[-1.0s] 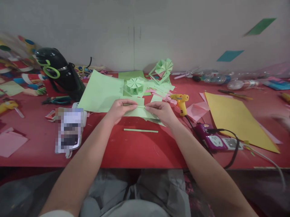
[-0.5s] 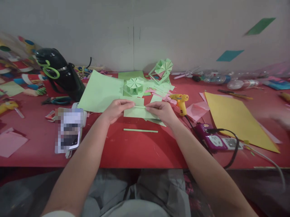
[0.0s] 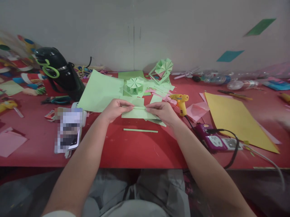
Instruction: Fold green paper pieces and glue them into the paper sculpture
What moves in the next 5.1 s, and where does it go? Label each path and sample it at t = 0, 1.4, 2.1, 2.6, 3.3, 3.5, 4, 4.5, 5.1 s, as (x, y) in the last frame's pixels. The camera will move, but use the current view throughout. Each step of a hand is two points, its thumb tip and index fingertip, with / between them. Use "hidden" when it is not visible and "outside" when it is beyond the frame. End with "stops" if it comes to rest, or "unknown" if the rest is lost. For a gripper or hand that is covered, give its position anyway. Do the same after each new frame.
left hand: (135, 108)/(134, 106) (137, 108)/(136, 109) (136, 105)/(135, 105) (142, 111)/(140, 111) (137, 111)/(136, 110) (136, 110)/(135, 109) (131, 109)/(132, 107) (132, 105)/(131, 104) (130, 104)/(128, 103)
right hand: (145, 110)/(145, 107) (147, 106)/(148, 113) (148, 106)/(148, 109) (142, 110)/(142, 110) (145, 110)/(145, 109) (147, 110)/(146, 108) (148, 110)/(147, 108) (150, 104)/(149, 105) (151, 104)/(150, 103)

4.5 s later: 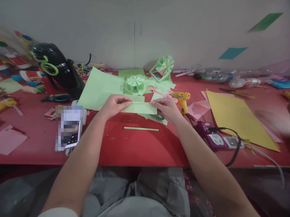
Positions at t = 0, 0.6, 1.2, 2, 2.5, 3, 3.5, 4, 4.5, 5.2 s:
small green paper rectangle: (139, 108) (139, 108) (139, 110) (139, 117) (138, 120) (138, 119) (137, 123) (137, 119) (135, 115) (137, 112)
left hand: (132, 103)/(132, 102) (130, 103)/(129, 101) (136, 106)/(135, 104) (138, 112)/(138, 111) (142, 116)/(141, 114) (139, 115)/(139, 113) (142, 116)/(142, 115) (140, 113)/(141, 113) (135, 111)/(134, 110) (133, 108)/(133, 106)
right hand: (151, 102)/(149, 103) (152, 102)/(151, 101) (149, 106)/(149, 106) (147, 109)/(147, 108) (143, 113)/(143, 112) (143, 113)/(143, 112) (143, 114)/(142, 113) (143, 111)/(143, 111) (144, 110)/(144, 111) (147, 108)/(146, 108)

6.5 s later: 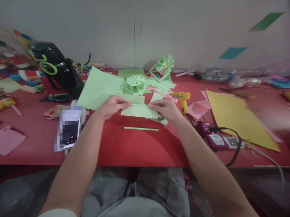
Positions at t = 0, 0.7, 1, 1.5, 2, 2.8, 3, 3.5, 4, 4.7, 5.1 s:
left hand: (132, 106)/(132, 104) (131, 104)/(130, 104) (132, 106)/(131, 105) (138, 106)/(136, 105) (140, 108)/(138, 107) (134, 105)/(133, 103) (132, 104)/(132, 101) (135, 104)/(134, 102) (132, 103)/(130, 102) (130, 102)/(130, 99) (131, 106)/(131, 103)

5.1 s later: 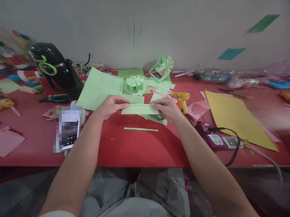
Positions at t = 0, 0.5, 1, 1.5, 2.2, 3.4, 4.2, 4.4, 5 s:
small green paper rectangle: (140, 109) (140, 111) (140, 111) (140, 112) (141, 111) (142, 117) (149, 110) (152, 109) (153, 110)
left hand: (131, 106)/(131, 103) (134, 107)/(133, 106) (135, 104)/(134, 105) (134, 106)/(134, 106) (134, 106)/(134, 107) (143, 113)/(142, 112) (147, 109)/(145, 108) (147, 109)/(147, 109) (150, 108)/(147, 109)
right hand: (150, 105)/(150, 105) (150, 105)/(149, 106) (149, 104)/(149, 107) (149, 105)/(149, 107) (149, 106)/(149, 106) (145, 113)/(143, 112) (147, 102)/(148, 103) (146, 102)/(148, 105) (149, 101)/(150, 104)

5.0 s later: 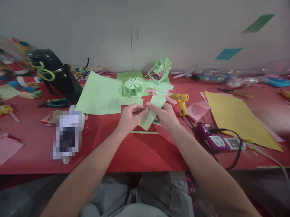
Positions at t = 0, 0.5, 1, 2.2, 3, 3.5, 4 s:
small green paper rectangle: (152, 113) (150, 113) (140, 124) (139, 124) stops
left hand: (149, 111)/(146, 111) (145, 110)/(144, 114) (139, 119)/(139, 122) (127, 119)/(131, 121) (131, 121)/(133, 125) (132, 119)/(133, 121) (132, 122)/(135, 122)
right hand: (148, 104)/(149, 107) (149, 104)/(151, 105) (145, 119)/(144, 121) (147, 120)/(144, 121) (149, 120)/(146, 123) (146, 122)/(145, 123) (149, 122)/(145, 124)

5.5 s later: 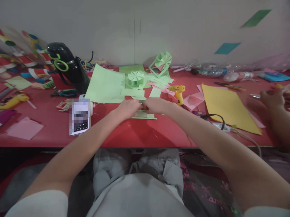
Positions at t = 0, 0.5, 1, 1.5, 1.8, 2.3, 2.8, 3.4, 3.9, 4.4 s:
left hand: (135, 109)/(137, 112) (129, 110)/(132, 111) (129, 110)/(132, 112) (127, 110)/(131, 112) (126, 110)/(131, 112) (127, 110)/(131, 112) (128, 110)/(131, 112) (128, 109)/(131, 112) (128, 113)/(130, 116) (127, 109)/(131, 112)

